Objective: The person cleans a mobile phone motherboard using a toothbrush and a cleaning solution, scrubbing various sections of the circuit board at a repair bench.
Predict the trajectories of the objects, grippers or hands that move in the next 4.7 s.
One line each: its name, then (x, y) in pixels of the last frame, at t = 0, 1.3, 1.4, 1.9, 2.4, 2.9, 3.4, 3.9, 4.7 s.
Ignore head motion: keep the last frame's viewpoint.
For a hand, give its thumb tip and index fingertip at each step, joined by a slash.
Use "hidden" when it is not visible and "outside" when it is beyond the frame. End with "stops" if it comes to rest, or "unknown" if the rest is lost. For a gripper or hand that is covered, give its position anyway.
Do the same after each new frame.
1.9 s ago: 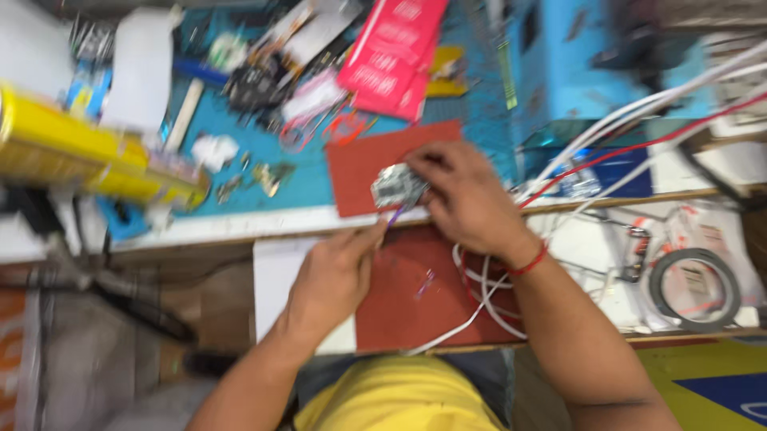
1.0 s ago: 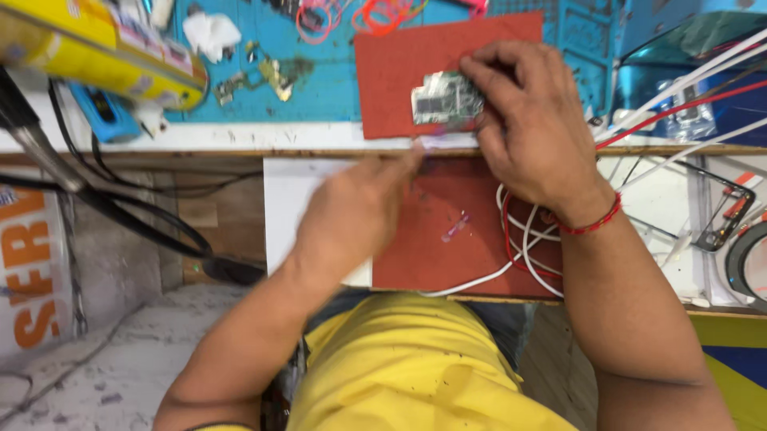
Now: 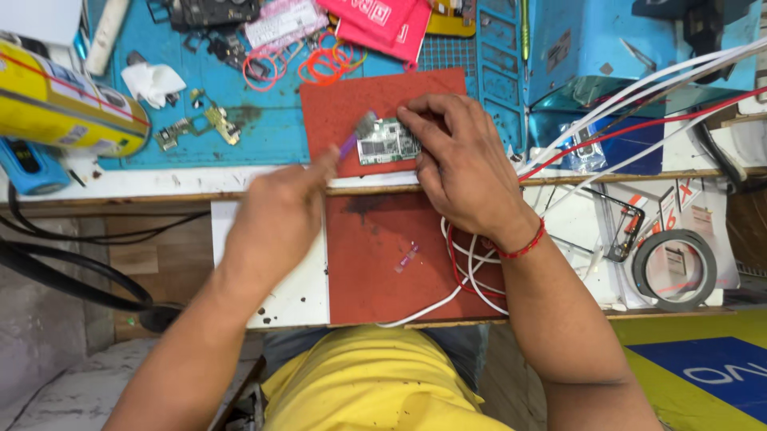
purple and teal toothbrush: (344, 150) (346, 159) (368, 176) (339, 159) (318, 176) (306, 175) (291, 157) (270, 177) (279, 118)
green phone motherboard: (389, 140) (387, 139) (388, 148) (391, 142) (383, 134) (396, 131) (415, 138) (412, 134) (438, 138)
small red rubber mat: (383, 122) (383, 122) (383, 122) (383, 122) (371, 126) (392, 103) (403, 111) stops
left hand: (335, 196)/(349, 163) (326, 207)/(346, 173) (339, 213)/(356, 176) (320, 191)/(330, 160) (308, 191)/(313, 164) (303, 199)/(297, 169) (326, 173)/(306, 137) (274, 185)/(287, 147) (251, 130)/(294, 132)
right hand: (425, 159)/(403, 111) (425, 159)/(400, 112) (425, 158)/(402, 110) (419, 169)/(404, 118) (413, 164)/(406, 116) (402, 153)/(438, 81) (388, 168)/(437, 67) (373, 177)/(401, 108) (379, 249)/(376, 233)

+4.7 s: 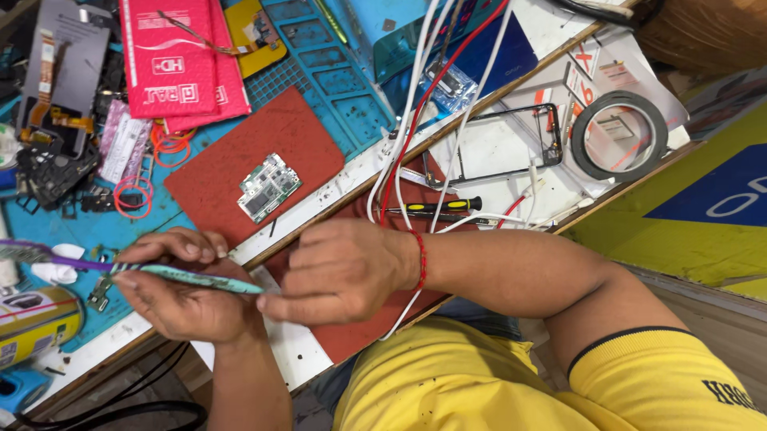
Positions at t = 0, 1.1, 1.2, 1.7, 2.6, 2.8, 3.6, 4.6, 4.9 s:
purple and teal toothbrush: (120, 268) (205, 265) (202, 279) (217, 266) (276, 283) (327, 228) (298, 208) (301, 205) (315, 179)
green phone motherboard: (268, 188) (268, 188) (268, 188) (268, 188) (268, 188) (268, 188) (250, 213) (259, 212) (258, 212)
left hand: (119, 284)/(165, 255) (214, 272)/(227, 245) (208, 280)/(222, 253) (226, 271)/(238, 246) (289, 292)/(303, 253) (275, 230)/(252, 210) (282, 228)/(237, 200) (291, 229)/(242, 204) (291, 229)/(244, 207)
right hand: (284, 306)/(263, 301) (285, 372)/(310, 345) (287, 365)/(305, 344) (419, 262)/(417, 262) (325, 300)/(297, 271) (381, 254)/(324, 224) (349, 233)/(296, 215) (362, 225)/(303, 211) (370, 214)/(318, 198)

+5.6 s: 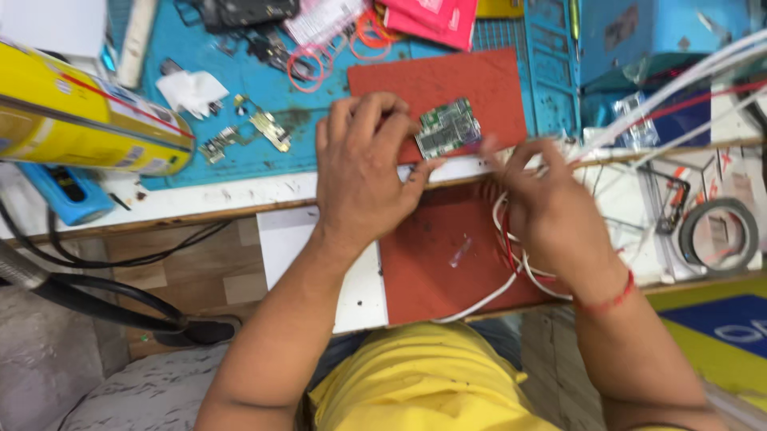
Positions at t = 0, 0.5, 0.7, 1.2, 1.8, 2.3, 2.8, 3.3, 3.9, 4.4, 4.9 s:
purple and teal toothbrush: (479, 144) (457, 161) (467, 169) (452, 159) (484, 131) (454, 166) (466, 157) (452, 138) (464, 152) (488, 142) (478, 136)
green phone motherboard: (447, 128) (448, 121) (452, 122) (450, 113) (454, 123) (452, 124) (458, 141) (448, 151) (454, 133) (446, 136) (442, 140)
left hand: (440, 162)/(414, 128) (435, 160)/(412, 124) (436, 159)/(414, 122) (437, 158)/(417, 119) (438, 158)/(416, 125) (434, 160)/(413, 127) (443, 169)/(416, 131) (440, 167)/(409, 114) (443, 164)/(419, 132) (441, 165)/(415, 138) (434, 171)/(409, 145)
right hand: (516, 193)/(482, 151) (505, 196)/(475, 152) (501, 205)/(474, 159) (502, 192)/(475, 150) (501, 190)/(479, 143) (504, 200)/(478, 156) (500, 201)/(474, 162) (497, 189)/(467, 152) (505, 198)/(473, 159) (508, 182)/(492, 148) (499, 193)/(476, 155)

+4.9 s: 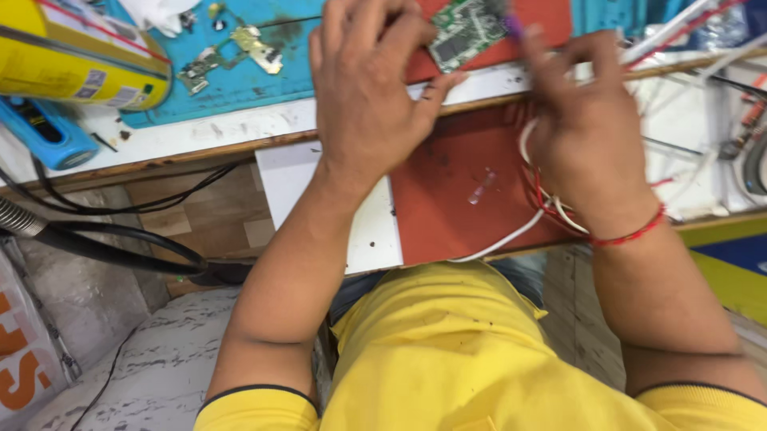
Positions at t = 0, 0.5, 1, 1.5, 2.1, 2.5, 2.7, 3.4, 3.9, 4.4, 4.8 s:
purple and teal toothbrush: (515, 29) (482, 62) (477, 63) (473, 63) (522, 36) (503, 58) (474, 98) (477, 89) (463, 104) (481, 52) (468, 103)
green phone motherboard: (467, 31) (458, 33) (453, 53) (461, 30) (460, 24) (466, 70) (467, 64) (472, 48) (471, 58) (466, 64) (465, 66)
small red rubber mat: (467, 24) (467, 24) (467, 24) (467, 24) (445, 1) (460, 40) (457, 37) (454, 26) (452, 38) (440, 35) (440, 35)
left hand: (457, 82)/(425, 45) (455, 82)/(420, 41) (458, 76)/(421, 25) (451, 80)/(415, 36) (427, 78)/(412, 32) (435, 111)/(426, 60) (458, 111)/(430, 55) (464, 98)/(431, 53) (448, 113)/(429, 50) (447, 116)/(428, 39) (446, 121)/(428, 63)
right hand: (538, 107)/(511, 55) (515, 118)/(494, 67) (539, 116)/(508, 59) (525, 110)/(488, 60) (548, 101)/(532, 39) (529, 122)/(506, 65) (517, 146)/(494, 93) (522, 139)/(492, 79) (525, 147)/(491, 89) (505, 124)/(483, 71) (517, 150)/(482, 98)

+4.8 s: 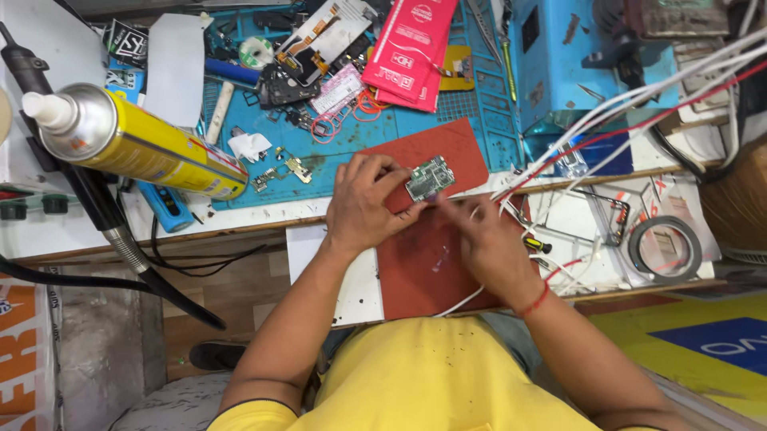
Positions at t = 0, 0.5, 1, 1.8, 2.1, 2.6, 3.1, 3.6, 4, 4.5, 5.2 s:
purple and teal toothbrush: (433, 199) (456, 185) (441, 190) (428, 194) (452, 167) (445, 180) (438, 182) (426, 182) (443, 171) (441, 170) (438, 183)
green phone motherboard: (429, 178) (429, 181) (426, 174) (423, 172) (426, 172) (427, 173) (421, 174) (421, 174) (422, 174) (418, 172) (413, 177)
left hand: (419, 209)/(407, 176) (418, 210)/(406, 178) (418, 202)/(406, 171) (416, 199)/(405, 166) (420, 199)/(408, 165) (419, 198)/(408, 165) (415, 200)/(402, 167) (414, 202)/(401, 170) (416, 202)/(401, 169) (413, 199)/(399, 164) (409, 198)/(393, 166)
right hand: (467, 229)/(440, 196) (469, 230)/(449, 194) (470, 223)/(444, 191) (464, 224)/(436, 189) (475, 208)/(455, 171) (467, 225)/(440, 183) (461, 222)/(437, 184) (454, 221)/(433, 186) (462, 218)/(440, 181) (464, 219)/(436, 180) (458, 223)/(431, 185)

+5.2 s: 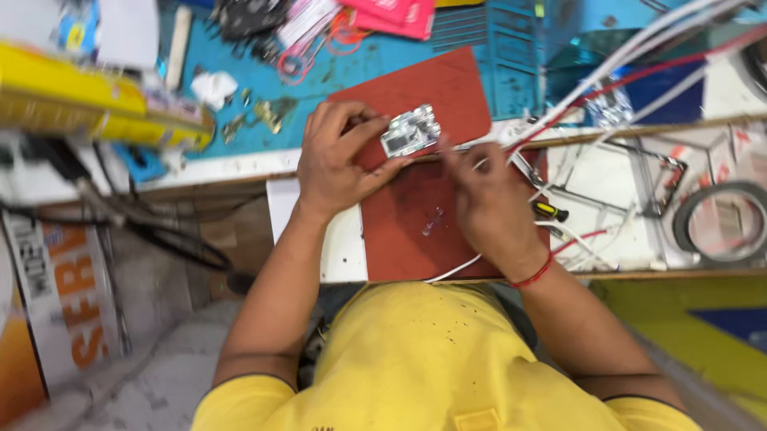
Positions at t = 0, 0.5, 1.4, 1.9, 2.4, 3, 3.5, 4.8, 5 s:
purple and teal toothbrush: (440, 139) (450, 133) (420, 149) (439, 139) (426, 151) (449, 138) (445, 118) (426, 151) (418, 155)
left hand: (404, 157)/(384, 118) (411, 161)/(393, 122) (402, 158)/(374, 126) (397, 150)/(373, 123) (400, 159)/(376, 126) (402, 163)/(380, 139) (399, 156)/(380, 131) stops
right hand: (462, 188)/(431, 142) (479, 182)/(447, 142) (459, 190)/(431, 151) (452, 186)/(430, 137) (458, 191)/(430, 149) (465, 191)/(441, 148) (464, 182)/(436, 134) (463, 195)/(434, 149) (464, 193)/(436, 147)

